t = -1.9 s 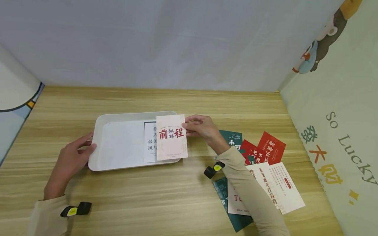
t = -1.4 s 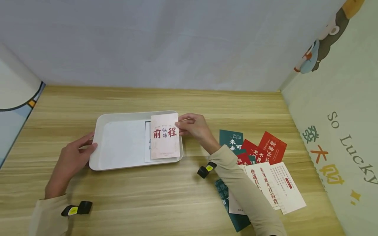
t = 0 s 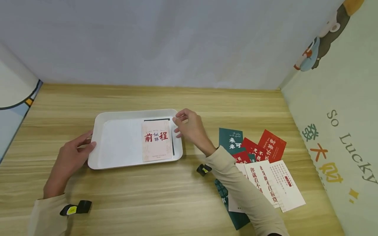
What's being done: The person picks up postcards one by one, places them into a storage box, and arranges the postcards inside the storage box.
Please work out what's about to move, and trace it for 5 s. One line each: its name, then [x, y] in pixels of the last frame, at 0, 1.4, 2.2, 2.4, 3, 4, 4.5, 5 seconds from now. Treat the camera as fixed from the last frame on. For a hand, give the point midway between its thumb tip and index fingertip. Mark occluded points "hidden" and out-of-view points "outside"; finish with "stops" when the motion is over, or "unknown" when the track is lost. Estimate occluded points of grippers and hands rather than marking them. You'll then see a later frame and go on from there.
white postcard with small text and red stamp: [286, 186] [286, 186] [286, 186] [286, 186] [286, 186] [286, 186] [297, 187] [296, 187]
right hand: [173, 119] [197, 130] [221, 139] [228, 141] [253, 149] [278, 164] [274, 167] [273, 168]

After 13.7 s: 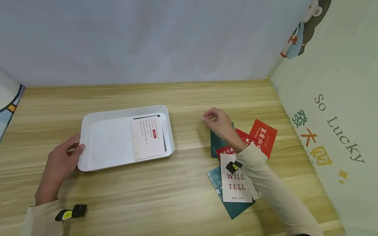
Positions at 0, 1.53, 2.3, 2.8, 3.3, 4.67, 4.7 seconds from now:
red postcard with two lines of white text: [225, 151] [225, 151] [232, 146] [240, 133] [242, 127] [239, 117] [239, 117]
white TIME WILL TELL postcard: [236, 178] [236, 178] [235, 172] [229, 153] [228, 147] [208, 157] [208, 157]
right hand: [200, 118] [229, 145] [229, 142] [231, 131] [234, 121] [243, 101] [243, 101]

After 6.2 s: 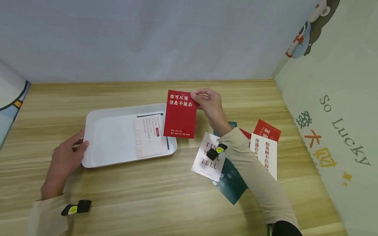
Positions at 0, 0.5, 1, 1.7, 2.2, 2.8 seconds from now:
red postcard with two lines of white text: [180, 114] [160, 123] [153, 129] [151, 134] stops
right hand: [190, 95] [169, 102] [159, 108] [159, 104] [172, 101] [190, 108]

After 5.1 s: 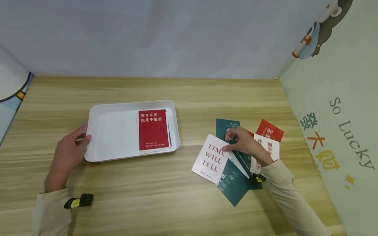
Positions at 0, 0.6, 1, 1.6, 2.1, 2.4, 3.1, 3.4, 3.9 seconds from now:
white TIME WILL TELL postcard: [211, 159] [211, 159] [211, 149] [210, 148] [207, 142] [201, 134] [174, 123] [163, 122] [156, 125]
right hand: [219, 143] [217, 144] [219, 135] [218, 130] [215, 123] [207, 115] [182, 104] [170, 103] [157, 105]

